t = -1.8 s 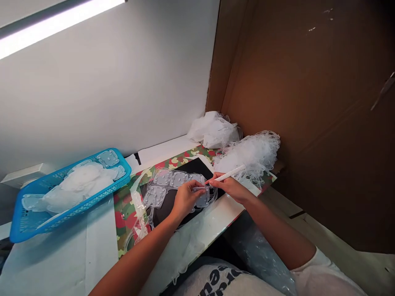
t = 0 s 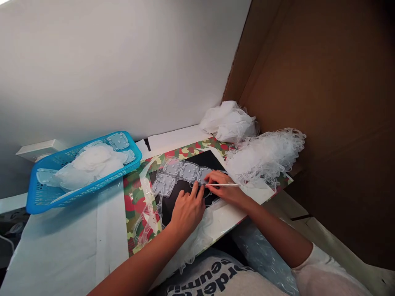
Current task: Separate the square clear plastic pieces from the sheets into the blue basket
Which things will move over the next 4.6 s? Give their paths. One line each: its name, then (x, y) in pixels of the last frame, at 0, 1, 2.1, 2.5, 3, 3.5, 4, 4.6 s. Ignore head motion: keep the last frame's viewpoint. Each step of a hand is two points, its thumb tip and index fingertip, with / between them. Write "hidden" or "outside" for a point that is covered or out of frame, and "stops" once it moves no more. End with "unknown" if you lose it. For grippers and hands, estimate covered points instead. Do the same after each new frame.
white craft knife: (222, 185) (245, 171) (232, 167) (235, 183) (230, 185) (244, 198) (232, 189) (232, 190)
stack of square clear plastic pieces: hidden (189, 188) (194, 196) (183, 215) (165, 230) (155, 234) (153, 236) (148, 230)
left hand: (202, 199)/(203, 187) (197, 164)/(205, 180) (206, 180)/(204, 180) (191, 181)/(197, 185) (169, 189)/(180, 190) (158, 192)/(189, 193) (151, 191)/(184, 186) (148, 189)/(180, 187)
right hand: (208, 184)/(211, 187) (219, 173)/(224, 177) (217, 168)/(220, 171) (211, 186)/(215, 191) (207, 186)/(213, 191) (210, 192)/(214, 198) (209, 183)/(210, 186) (208, 184)/(210, 188)

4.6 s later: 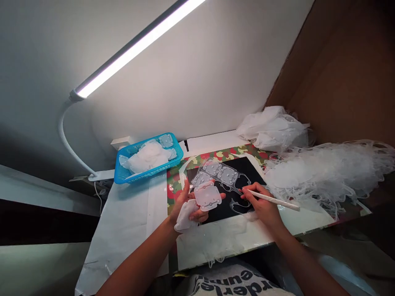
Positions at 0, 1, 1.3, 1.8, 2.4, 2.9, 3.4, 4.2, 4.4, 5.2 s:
white craft knife: (272, 200) (248, 179) (245, 181) (238, 198) (268, 173) (256, 166) (261, 170) (222, 177) (220, 178) (264, 161)
clear molded plastic sheet: (220, 178) (218, 176) (218, 176) (218, 176) (226, 177) (225, 179) (229, 181) (216, 184) (216, 184) (224, 187)
stack of square clear plastic pieces: (188, 214) hidden hidden hidden hidden (224, 180) (222, 184) hidden hidden (206, 188)
left hand: (190, 180)/(216, 185) (227, 198)/(225, 181) (224, 197)/(224, 183) (223, 197)/(224, 184) (222, 160)/(230, 172) (232, 174)/(227, 174) (225, 173)/(225, 172) (206, 189)/(208, 180) (206, 189)/(208, 180) (212, 166)/(214, 176)
right hand: (243, 189)/(245, 193) (230, 179)/(234, 183) (228, 181)/(231, 185) (228, 183)/(223, 183) (240, 170)/(244, 176) (234, 168)/(241, 173) (244, 165)/(247, 170) (210, 178)/(214, 181) (210, 177)/(213, 181) (238, 159)/(245, 165)

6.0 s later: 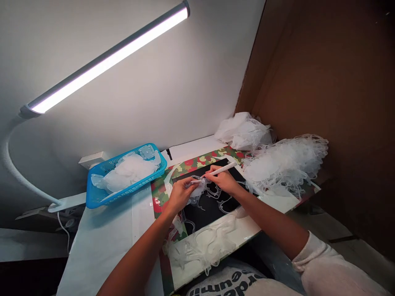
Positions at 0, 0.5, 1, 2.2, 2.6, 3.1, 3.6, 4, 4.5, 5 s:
white craft knife: (222, 169) (233, 183) (235, 178) (249, 169) (252, 170) (245, 179) (220, 191) (214, 197) (217, 202) (241, 160)
clear molded plastic sheet: (209, 191) (210, 189) (211, 188) (218, 184) (217, 185) (209, 189) (212, 183) (212, 183) (212, 183) (218, 187)
stack of square clear plastic pieces: (195, 193) (194, 199) (190, 209) (195, 202) (195, 201) (154, 173) hidden hidden hidden hidden
square clear plastic piece: hidden hidden hidden hidden hidden (197, 192) (197, 192) (197, 192) (197, 192) (213, 173)
left hand: (201, 184)/(202, 184) (196, 191)/(198, 190) (190, 203)/(190, 186) (173, 188)/(196, 186) (174, 187)/(195, 185) (156, 165)/(150, 163) (200, 213)/(201, 202) (196, 216)/(198, 204) (193, 216)/(197, 205) (192, 211)/(198, 206)
right hand: (205, 174)/(212, 177) (210, 189)/(216, 193) (216, 181)/(223, 185) (232, 169)/(236, 173) (232, 166)/(236, 169) (225, 173)/(228, 177) (203, 194)/(207, 197) (201, 202)/(206, 204) (201, 204)/(203, 207) (223, 160)/(230, 164)

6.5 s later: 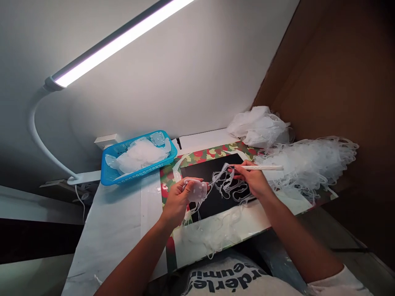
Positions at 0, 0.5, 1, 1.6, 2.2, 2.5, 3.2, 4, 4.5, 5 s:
white craft knife: (259, 168) (278, 179) (268, 189) (383, 145) (287, 116) (255, 107) (230, 178) (227, 185) (242, 198) (253, 196)
clear molded plastic sheet: (228, 184) (234, 191) (236, 190) (314, 158) hidden hidden hidden hidden hidden hidden
square clear plastic piece: (197, 192) (198, 189) (198, 186) (162, 151) hidden hidden hidden hidden hidden hidden
clear molded plastic sheet: hidden hidden hidden hidden (259, 118) (247, 109) (203, 181) (198, 181) (213, 182) (221, 187)
left hand: (194, 181)/(201, 182) (176, 172)/(198, 170) (170, 170)/(197, 166) (164, 151)/(162, 143) (164, 140)/(163, 139) (185, 146)/(184, 145) (194, 173)/(192, 161) (187, 183)/(195, 168) (194, 176)/(208, 167) (198, 154)/(205, 149)
right hand: (234, 165)/(241, 170) (251, 185)/(256, 189) (249, 185)/(248, 189) (335, 145)/(341, 148) (272, 111)/(268, 109) (257, 92)/(255, 98) (216, 171)/(212, 160) (213, 175)/(209, 170) (231, 186)/(230, 190) (240, 183)/(240, 183)

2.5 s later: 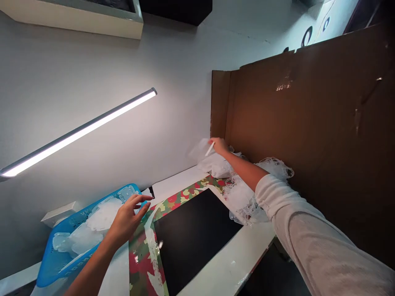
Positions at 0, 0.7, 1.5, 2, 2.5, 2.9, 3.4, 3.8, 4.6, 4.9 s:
white craft knife: (210, 149) (205, 221) (205, 229) (220, 243) (228, 236) (185, 202) (182, 190) (205, 234) (225, 230) (225, 230)
clear molded plastic sheet: (202, 153) (172, 237) (170, 237) (183, 234) (193, 238) (189, 236) (184, 233) (175, 219) stops
left hand: (151, 201)/(153, 199) (166, 227)/(166, 212) (162, 241)/(171, 219) (169, 230)/(183, 214) (171, 202)/(178, 194) (164, 233)/(152, 219) (156, 233)/(160, 222) (165, 231)/(182, 221) (158, 233)/(184, 223) (158, 233)/(184, 223)
right hand: (207, 139)/(208, 143) (190, 217)/(185, 206) (190, 222)/(185, 217) (207, 231)/(208, 235) (214, 225)/(214, 224) (180, 197)/(184, 194) (179, 183)/(181, 185) (188, 226)/(187, 230) (198, 222)/(193, 229) (197, 222)/(193, 230)

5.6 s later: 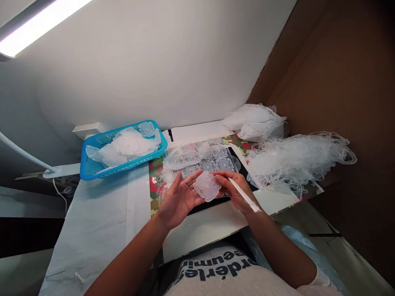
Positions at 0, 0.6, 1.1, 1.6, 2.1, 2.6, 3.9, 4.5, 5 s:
white craft knife: (243, 194) (229, 226) (249, 200) (245, 197) (218, 143) (210, 142) (249, 183) (246, 187) (247, 191)
clear molded plastic sheet: (202, 163) (202, 163) (202, 163) (202, 163) (202, 176) (204, 168) (197, 168) stops
square clear plastic piece: (207, 187) (193, 190) (188, 204) (184, 198) hidden hidden hidden hidden hidden
left hand: (182, 171)/(202, 170) (183, 173)/(203, 174) (170, 170)/(196, 164) (184, 173)/(189, 162) (167, 150)/(173, 149) (189, 164)/(193, 153) (219, 212)/(223, 197) (222, 215)/(227, 201) (221, 215)/(228, 202)
right hand: (216, 177)/(210, 174) (205, 198)/(197, 191) (229, 172)/(225, 173) (229, 174)/(225, 173) (214, 139)/(214, 136) (211, 136)/(213, 133) (228, 183)/(222, 181) (228, 190)/(231, 193) (229, 192)/(233, 196)

